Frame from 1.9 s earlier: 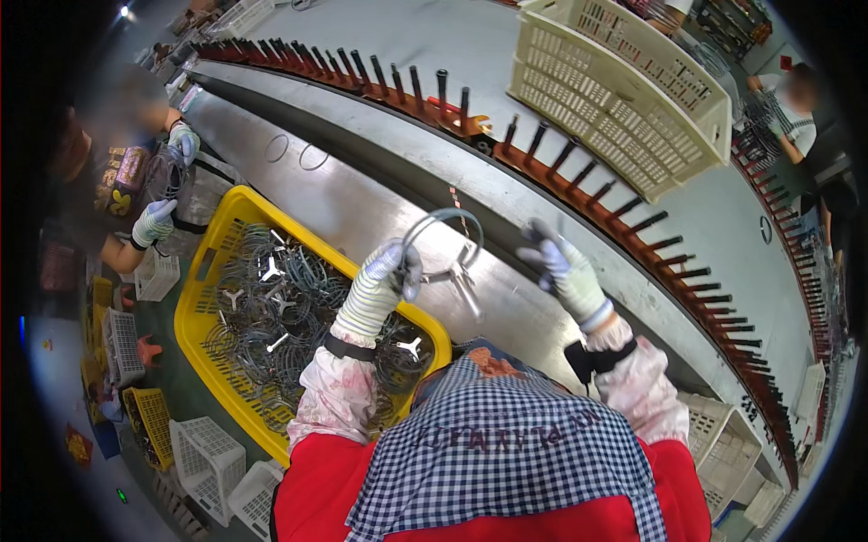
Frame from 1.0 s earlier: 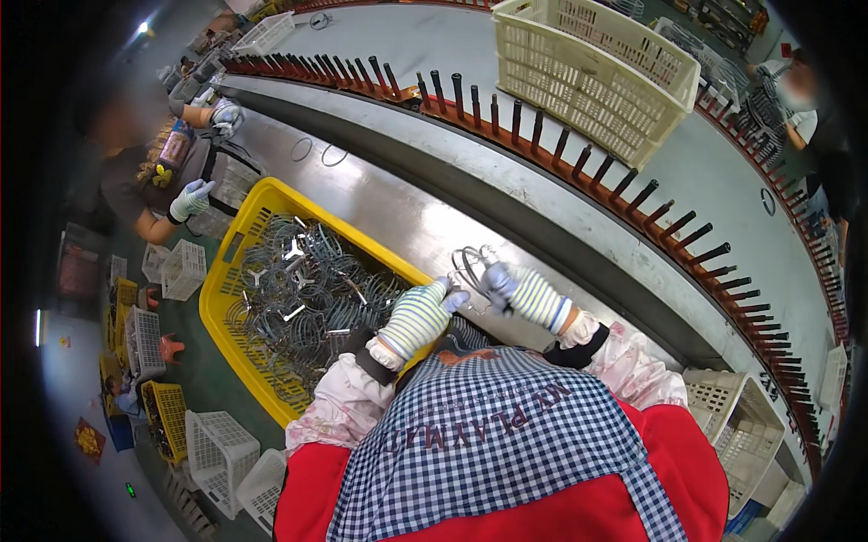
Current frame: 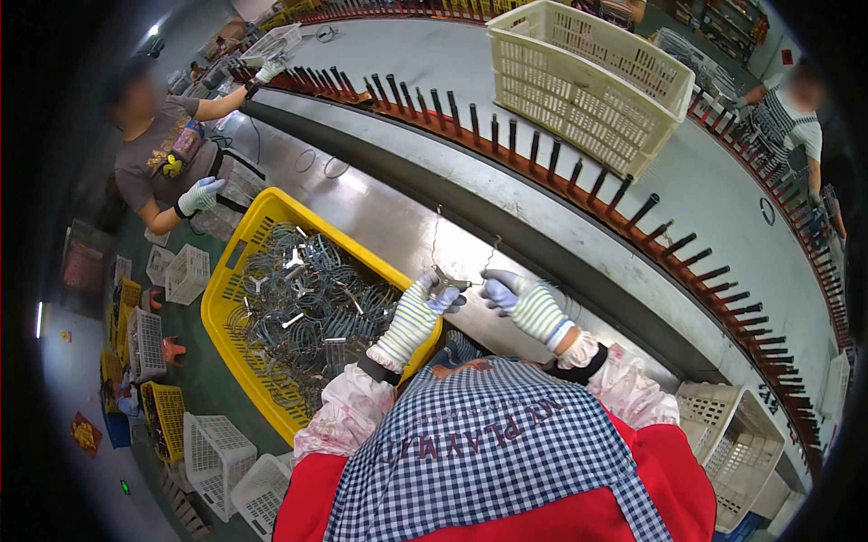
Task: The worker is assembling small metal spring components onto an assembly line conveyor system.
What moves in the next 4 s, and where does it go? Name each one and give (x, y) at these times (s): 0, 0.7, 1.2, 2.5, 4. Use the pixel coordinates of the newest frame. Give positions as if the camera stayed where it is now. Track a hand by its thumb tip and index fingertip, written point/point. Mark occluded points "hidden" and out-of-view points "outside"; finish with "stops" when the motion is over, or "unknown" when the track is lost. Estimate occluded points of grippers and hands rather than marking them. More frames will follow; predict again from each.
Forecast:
three-pronged wavy wire holder: (457, 274) (473, 285) (472, 292) (451, 273) (475, 298)
left hand: (455, 287)/(456, 281) (471, 289)/(478, 296) (467, 294)/(477, 297) (447, 271)/(438, 264) (468, 284)/(474, 289)
right hand: (489, 285)/(484, 282) (496, 265)/(483, 268) (517, 256)/(488, 274) (481, 297)/(464, 282) (510, 308)/(498, 291)

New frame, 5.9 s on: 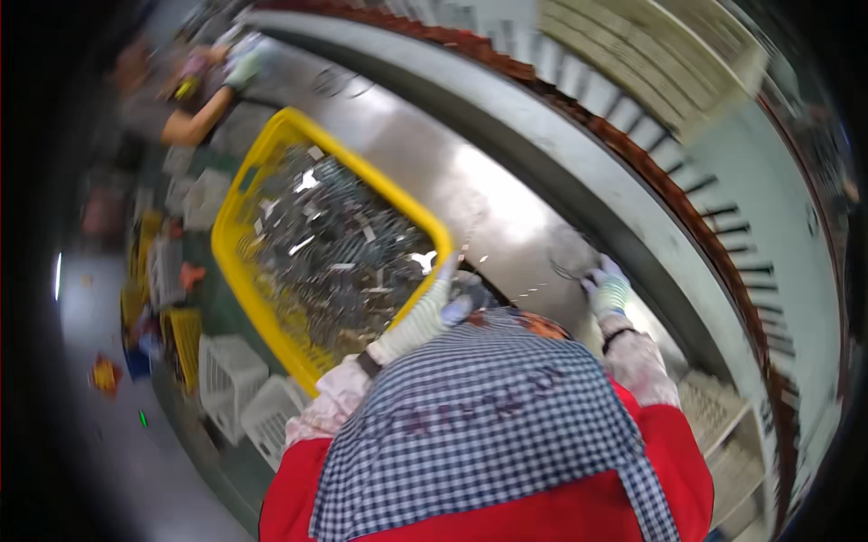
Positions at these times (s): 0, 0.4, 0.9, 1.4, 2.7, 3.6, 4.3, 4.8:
three-pronged wavy wire holder: (471, 275) (298, 349) (276, 375) (252, 329) (429, 143) (451, 147) (413, 132) (405, 175)
wire holder loaded with rings: hidden hidden hidden hidden (591, 163) (593, 164) (596, 160) (773, 188)
left hand: (456, 293)/(441, 251) (262, 362)/(274, 332) (246, 390)/(265, 371) (218, 340)/(245, 317) (472, 179)/(467, 41) (490, 189)/(490, 56) (471, 166)/(454, 45) (424, 193)/(397, 141)
right hand: (576, 282)/(583, 271) (438, 237)/(438, 224) (295, 174)/(289, 188) (271, 177)/(277, 183) (542, 236)/(552, 218) (542, 231)/(549, 209) (545, 232)/(552, 212) (686, 176)/(684, 172)

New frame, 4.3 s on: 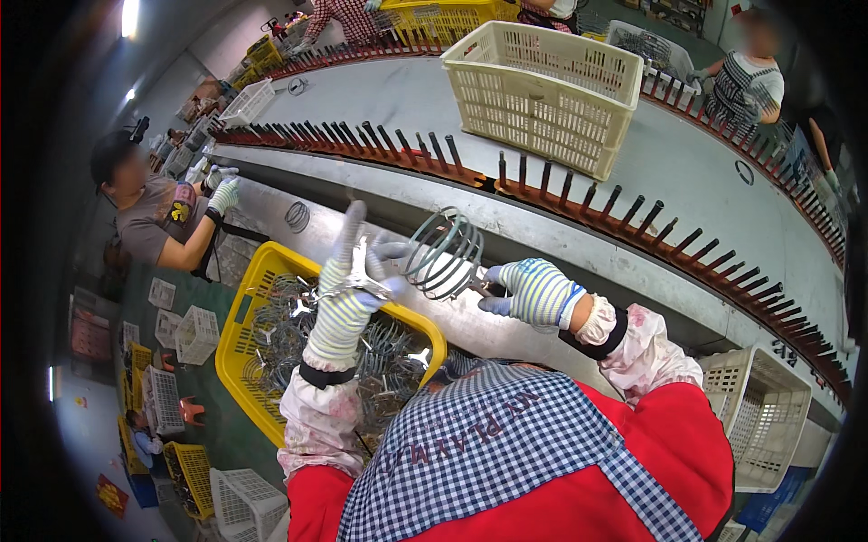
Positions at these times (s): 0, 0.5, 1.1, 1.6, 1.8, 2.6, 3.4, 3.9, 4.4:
three-pronged wavy wire holder: (359, 275) (373, 301) (401, 326) (413, 335) (401, 327) (428, 328) (431, 335) stops
wire holder loaded with rings: (448, 256) (661, 158) (596, 146) (264, 177) stops
grey metal ring: hidden hidden hidden hidden hidden (467, 290) (472, 297) (464, 321) (446, 330)
left hand: (405, 283)/(364, 207) (388, 310)/(364, 278) (385, 346)/(394, 299) (358, 341)/(413, 320) (345, 336)/(411, 320) (424, 362)/(420, 301) (436, 381)/(415, 309) (435, 366)/(426, 312) (444, 358)/(429, 314)
right hand: (488, 307)/(495, 289) (611, 195)/(609, 192) (584, 181)/(590, 177) (568, 342)/(572, 328) (565, 338)/(570, 329) (496, 265)/(483, 281) (502, 264)/(487, 280) (499, 294)/(474, 310) (466, 374)/(448, 348)

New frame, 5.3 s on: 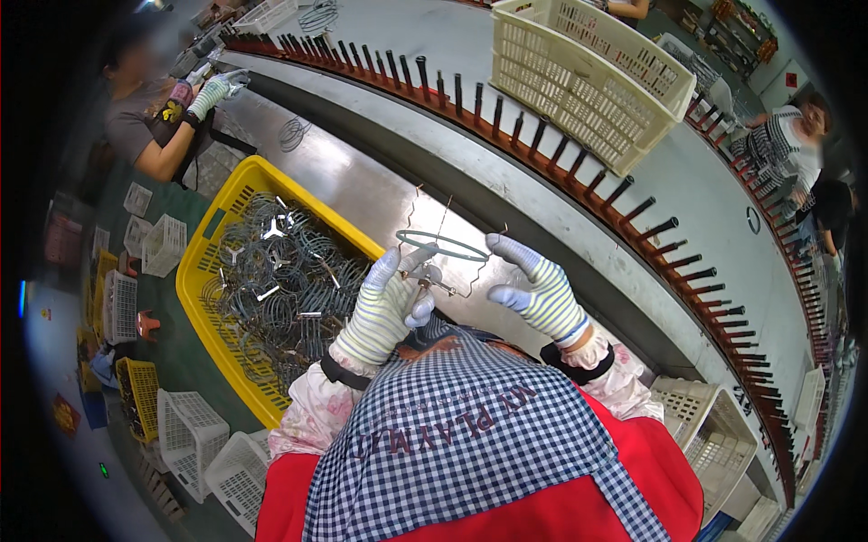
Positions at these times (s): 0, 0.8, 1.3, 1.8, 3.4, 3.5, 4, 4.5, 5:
three-pronged wavy wire holder: (434, 264) (436, 269) (444, 275) (451, 274) (465, 283) (465, 282) (452, 256) (459, 259) (457, 264)
grey metal ring: (442, 245) (441, 259) (450, 264) (457, 264) (477, 281) (477, 280) (453, 251) (463, 251) (459, 259)
grey metal ring: hidden hidden (546, 267) (549, 260) (496, 261) (496, 259) (466, 225) (474, 231) (470, 240)
left hand: (389, 249)/(435, 252) (391, 254)/(445, 265) (404, 256)/(445, 265) (421, 259)/(446, 259) (471, 313)/(456, 251) (474, 305)/(455, 247) (418, 243)/(446, 250) (418, 246)/(456, 261) (415, 251)/(451, 268)
right hand: (490, 297)/(494, 244) (552, 309)/(557, 304) (553, 283)/(554, 279) (549, 272)/(551, 272) (509, 291)/(501, 286) (509, 284)/(498, 275) (499, 297)/(520, 230) (511, 283)/(521, 236) (531, 285)/(535, 269)

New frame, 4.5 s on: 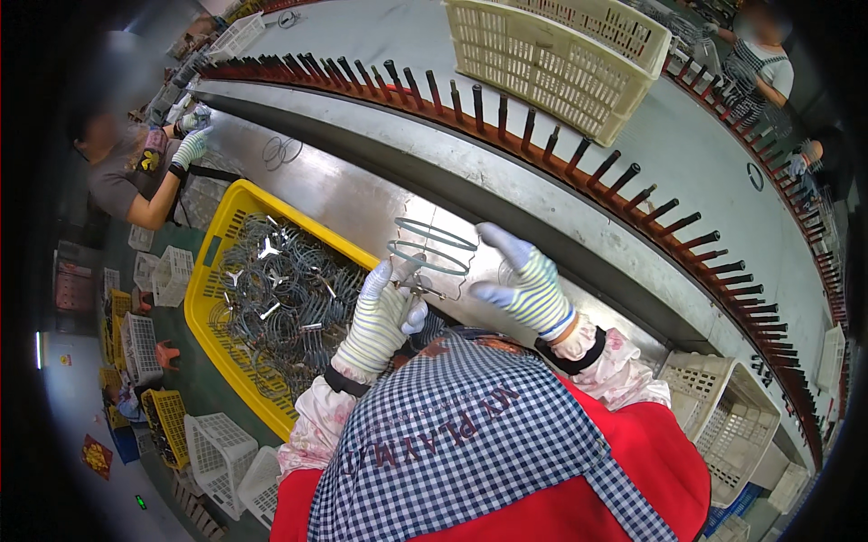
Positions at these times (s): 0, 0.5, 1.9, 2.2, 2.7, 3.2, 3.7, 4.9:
three-pronged wavy wire holder: (425, 266) (424, 271) (429, 280) (445, 295) (438, 289) (430, 288) (445, 296) (440, 294)
grey metal ring: (427, 257) (425, 266) (433, 279) (450, 299) (438, 288) (430, 284) (447, 299) (447, 299)
grey metal ring: (435, 234) (434, 244) (446, 265) (464, 286) (447, 274) (437, 271) (463, 291) (459, 291)
grey metal ring: hidden hidden hidden hidden (528, 272) (530, 266) (488, 264) (479, 281)
left hand: (379, 261)/(423, 267) (378, 265)/(419, 275) (422, 301)/(403, 263) (423, 317)/(434, 271) (404, 294)/(424, 264) (398, 289)/(416, 267) (447, 336)/(424, 266) (447, 332)/(425, 266)
right hand: (479, 284)/(485, 233) (510, 277)/(512, 260) (486, 257)/(483, 239) (469, 255)/(461, 244) (524, 269)/(523, 260) (531, 281)/(534, 274) (509, 253)/(497, 247) (487, 289)/(482, 290)

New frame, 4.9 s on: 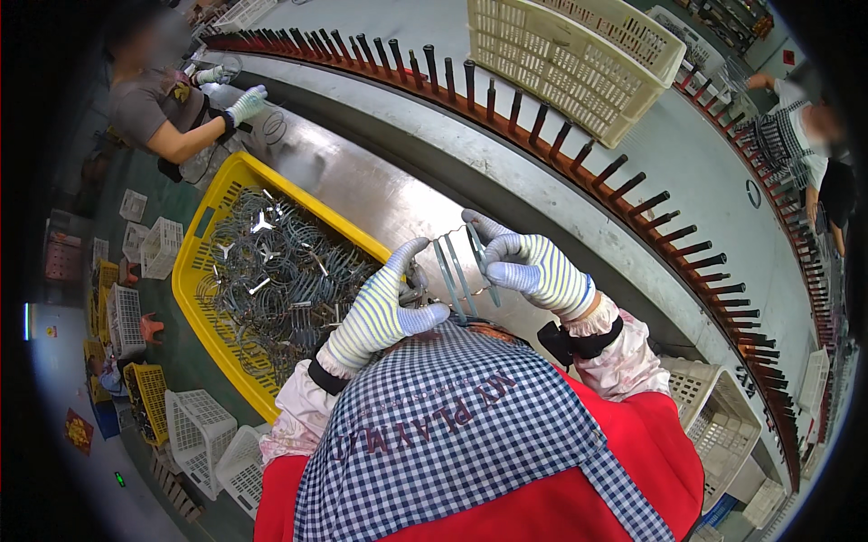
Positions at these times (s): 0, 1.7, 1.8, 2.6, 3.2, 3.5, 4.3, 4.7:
three-pronged wavy wire holder: (441, 275) (441, 273) (441, 271) (400, 250) (428, 259) (430, 266) (429, 262) (427, 255)
grey metal ring: (448, 280) (441, 278) (440, 277) (400, 252) (425, 265) (430, 273) (429, 269) (427, 265)
grey metal ring: (460, 274) (448, 269) (448, 268) (403, 236) (436, 254) (442, 263) (441, 261) (438, 255)
grey metal ring: (483, 264) (456, 258) (456, 256) (407, 221) (449, 244) (455, 255) (453, 251) (449, 243)
grey metal ring: hidden hidden hidden (516, 229) (467, 225) (473, 236) (462, 236) (455, 228)
left hand: (446, 314)/(426, 247) (401, 268)/(434, 254) (400, 267)/(434, 254) (346, 249)/(408, 251) (423, 292)/(399, 238) (429, 306)/(403, 239) (428, 300)/(403, 241) (423, 292)/(399, 242)
right hand: (491, 272)/(485, 273) (475, 239)/(463, 226) (475, 237)/(463, 225) (514, 252)/(517, 249) (486, 229)/(476, 234) (487, 237)/(477, 239) (482, 252)/(473, 248) (471, 248)/(465, 231)

